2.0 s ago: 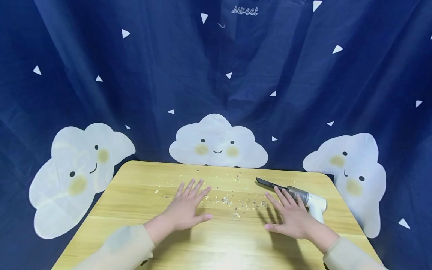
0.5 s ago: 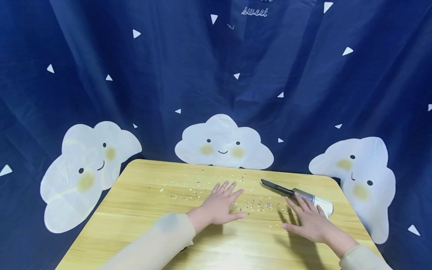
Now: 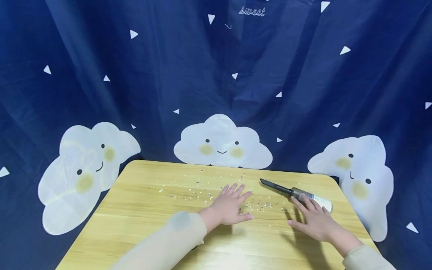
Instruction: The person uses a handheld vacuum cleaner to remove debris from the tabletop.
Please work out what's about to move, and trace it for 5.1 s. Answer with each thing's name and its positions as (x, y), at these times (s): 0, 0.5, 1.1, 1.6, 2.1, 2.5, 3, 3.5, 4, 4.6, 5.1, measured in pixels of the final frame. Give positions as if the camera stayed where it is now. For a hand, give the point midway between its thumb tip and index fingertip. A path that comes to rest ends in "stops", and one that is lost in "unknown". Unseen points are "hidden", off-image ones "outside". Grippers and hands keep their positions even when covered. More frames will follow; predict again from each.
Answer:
white handheld vacuum cleaner: (307, 197) (307, 197) (307, 197) (307, 200) (307, 200) (305, 199) (301, 199) (296, 199) (292, 198) (284, 197) (275, 196)
left hand: (253, 205) (258, 206) (260, 206) (260, 207) (261, 207) (260, 206) (264, 205) (267, 206) (263, 202) (258, 199) (258, 199)
right hand: (290, 211) (299, 210) (306, 213) (322, 216) (319, 219) (317, 221) (316, 215) (310, 216) (307, 215) (298, 214) (289, 211)

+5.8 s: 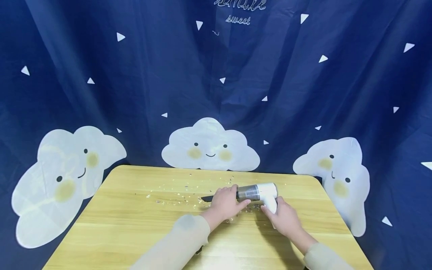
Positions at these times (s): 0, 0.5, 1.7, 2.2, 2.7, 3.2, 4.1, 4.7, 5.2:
white handheld vacuum cleaner: (253, 192) (246, 189) (241, 185) (243, 184) (245, 186) (254, 186) (268, 188) stops
left hand: (241, 195) (235, 191) (232, 187) (234, 186) (240, 187) (249, 188) (263, 190) (262, 194) (262, 194)
right hand: (267, 206) (259, 201) (251, 197) (252, 198) (258, 197) (268, 198) (284, 197) stops

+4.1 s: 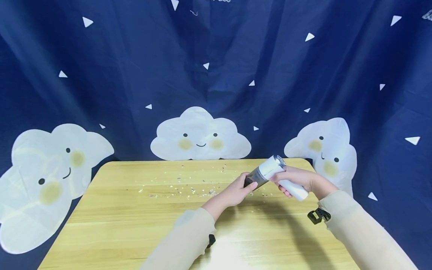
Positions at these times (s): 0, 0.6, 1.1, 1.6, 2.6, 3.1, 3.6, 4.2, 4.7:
white handheld vacuum cleaner: (259, 175) (259, 178) (258, 179) (258, 179) (253, 179) (245, 178) (238, 176) (230, 176) (226, 175)
left hand: (253, 178) (253, 181) (253, 182) (253, 182) (249, 183) (242, 179) (234, 177) (227, 176) (223, 175)
right hand: (274, 184) (273, 187) (272, 187) (271, 186) (266, 187) (258, 186) (248, 184) (239, 184) (234, 183)

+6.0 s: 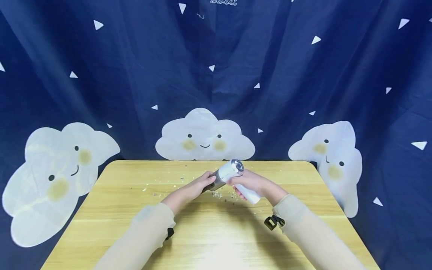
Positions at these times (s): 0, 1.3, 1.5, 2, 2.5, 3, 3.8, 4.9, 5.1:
white handheld vacuum cleaner: (219, 177) (211, 176) (210, 176) (208, 176) (205, 176) (201, 178) (197, 178) (187, 179) (185, 180)
left hand: (215, 176) (208, 174) (207, 173) (204, 174) (201, 175) (198, 177) (193, 177) (184, 179) (182, 178)
right hand: (227, 185) (218, 184) (217, 184) (215, 185) (212, 186) (209, 188) (202, 189) (191, 189) (189, 189)

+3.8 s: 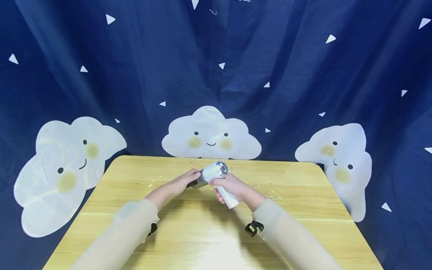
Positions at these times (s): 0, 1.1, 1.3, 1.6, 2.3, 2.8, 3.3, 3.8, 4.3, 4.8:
white handheld vacuum cleaner: (203, 176) (194, 177) (192, 178) (189, 176) (182, 173) (180, 173) (177, 174) (175, 172) stops
left hand: (199, 175) (191, 176) (188, 176) (186, 176) (180, 170) (178, 168) (174, 168) (173, 167) stops
right hand: (208, 187) (197, 187) (195, 187) (193, 187) (183, 182) (181, 182) (178, 184) (176, 180) stops

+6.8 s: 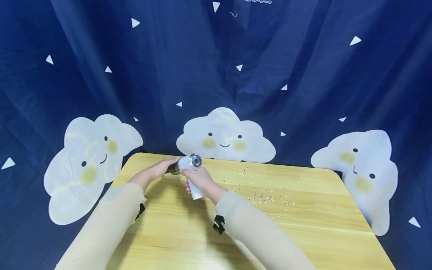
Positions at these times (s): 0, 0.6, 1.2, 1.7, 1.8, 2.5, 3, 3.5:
white handheld vacuum cleaner: (180, 166) (180, 166) (185, 164) (190, 162) (190, 162) (192, 160) (188, 158) (186, 160)
left hand: (180, 162) (180, 161) (184, 160) (188, 159) (189, 158) (191, 156) (187, 154) (185, 156)
right hand: (180, 175) (180, 175) (186, 172) (192, 170) (192, 170) (194, 168) (189, 167) (185, 170)

